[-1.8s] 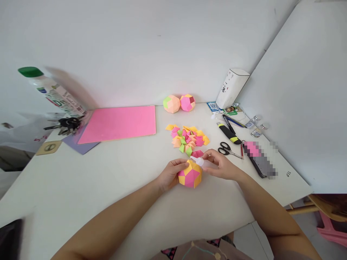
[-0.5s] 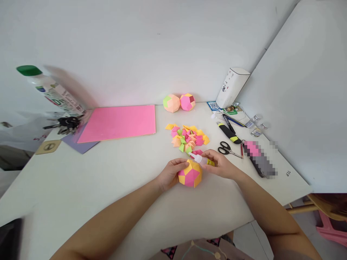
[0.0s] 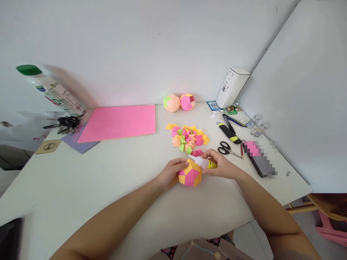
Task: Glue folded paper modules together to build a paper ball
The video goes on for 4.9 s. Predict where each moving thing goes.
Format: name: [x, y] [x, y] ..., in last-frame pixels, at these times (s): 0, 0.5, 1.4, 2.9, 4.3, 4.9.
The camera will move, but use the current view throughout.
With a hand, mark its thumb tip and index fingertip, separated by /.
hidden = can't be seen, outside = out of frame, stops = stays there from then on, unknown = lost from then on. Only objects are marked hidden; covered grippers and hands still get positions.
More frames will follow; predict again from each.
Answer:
unfinished pink and yellow paper ball: [190, 174] [190, 174] [190, 175] [192, 183] stops
small glue bottle: [204, 163] [210, 160] [205, 162] [215, 147] stops
left hand: [189, 163]/[191, 164] [189, 162]/[190, 164] [190, 164]/[191, 164] [189, 174]/[188, 175] [190, 173]/[191, 173] [190, 172]/[190, 173]
right hand: [203, 172]/[203, 160] [208, 157]/[205, 156] [204, 163]/[203, 161] [211, 153]/[216, 137] [199, 175]/[197, 169] [199, 174]/[197, 168]

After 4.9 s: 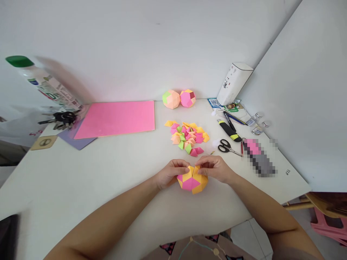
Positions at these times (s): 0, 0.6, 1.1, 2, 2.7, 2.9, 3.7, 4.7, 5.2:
unfinished pink and yellow paper ball: [192, 180] [192, 181] [193, 181] [193, 182] [192, 171] [193, 171] [193, 168] [195, 161] [192, 165]
left hand: [189, 170]/[189, 171] [190, 170]/[190, 171] [192, 171]/[190, 175] [193, 174]/[192, 177] [185, 157]/[192, 158] [186, 158]/[191, 157] [185, 157]/[191, 155] [190, 168]/[195, 162] [191, 169]/[197, 165]
right hand: [199, 173]/[196, 166] [198, 173]/[195, 167] [198, 175]/[196, 168] [196, 175]/[197, 169] [201, 166]/[205, 161] [202, 165]/[203, 160] [199, 170]/[201, 160] [204, 162]/[205, 155] [199, 170]/[199, 163]

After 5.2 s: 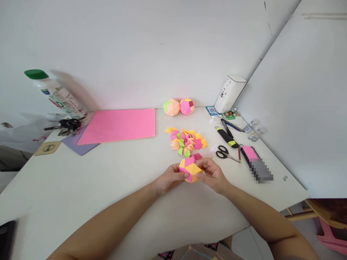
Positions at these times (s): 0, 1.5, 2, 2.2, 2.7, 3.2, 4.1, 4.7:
unfinished pink and yellow paper ball: [190, 170] [181, 168] [181, 167] [181, 168] stops
small glue bottle: [213, 150] [209, 156] [205, 160] [204, 160] [203, 163] [204, 162] [206, 166] [204, 165]
left hand: [190, 174]/[196, 170] [179, 163]/[184, 164] [179, 162]/[185, 162] [179, 163]/[185, 162] [179, 163]/[185, 164] [179, 164]/[184, 165] stops
right hand: [197, 175]/[197, 168] [207, 158]/[205, 151] [212, 158]/[201, 155] [211, 157]/[201, 155] [209, 159]/[200, 158] [211, 159]/[200, 156] [208, 165]/[200, 159] [207, 167]/[200, 162]

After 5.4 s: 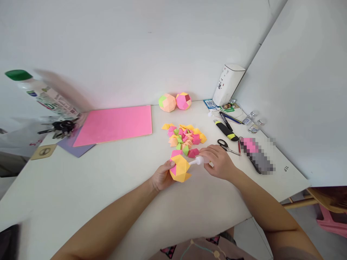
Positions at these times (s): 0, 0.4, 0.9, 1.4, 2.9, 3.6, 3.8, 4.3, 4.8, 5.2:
small glue bottle: [203, 160] [203, 159] [203, 159] [211, 146] [216, 144] stops
pink folded paper module: [192, 154] [192, 154] [192, 154] [192, 154] [194, 158] [196, 164] stops
right hand: [209, 160]/[199, 156] [208, 160]/[199, 154] [207, 159]/[199, 154] [203, 151]/[210, 144] [198, 159]/[196, 156] stops

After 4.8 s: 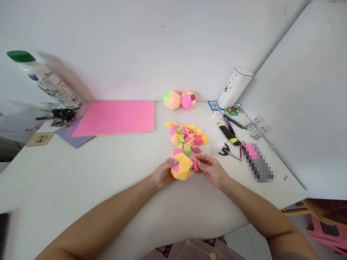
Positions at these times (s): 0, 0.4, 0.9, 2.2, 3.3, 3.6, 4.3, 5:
unfinished pink and yellow paper ball: [182, 165] [182, 165] [183, 165] [185, 172] [185, 170] [185, 170] [189, 160] [185, 161]
pink folded paper module: [195, 165] [196, 165] [195, 165] [195, 174] [196, 173] [195, 174] [197, 167] [191, 172]
left hand: [179, 160]/[189, 160] [180, 159]/[188, 161] [184, 162]/[191, 162] [185, 169]/[188, 169] [187, 167]/[192, 169] [186, 168]/[190, 169] [191, 170]/[195, 163] [191, 170]/[196, 168]
right hand: [198, 163]/[196, 157] [199, 163]/[197, 158] [199, 164]/[197, 159] [194, 172]/[194, 173] [195, 170]/[195, 172] [195, 170]/[195, 173] [198, 164]/[198, 165] [194, 168]/[194, 170]

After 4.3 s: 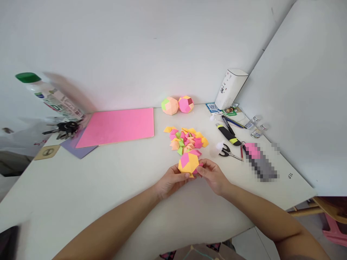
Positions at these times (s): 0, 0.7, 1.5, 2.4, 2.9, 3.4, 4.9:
unfinished pink and yellow paper ball: [189, 164] [185, 165] [187, 165] [181, 166] [177, 162] stops
small glue bottle: [219, 148] [219, 148] [219, 148] [219, 148] [218, 148] [209, 156] [202, 166]
pink folded paper module: [196, 170] [191, 176] hidden [190, 176] [186, 171] [186, 171] [185, 173]
left hand: [191, 174]/[195, 166] [191, 174]/[196, 171] [191, 182]/[191, 168] [190, 172]/[192, 164] [186, 166]/[185, 160] stops
right hand: [198, 167]/[198, 168] [194, 171]/[194, 173] [198, 176]/[198, 174] [196, 170]/[198, 177] [212, 154]/[221, 149] [209, 157]/[205, 151] [211, 169]/[199, 161]

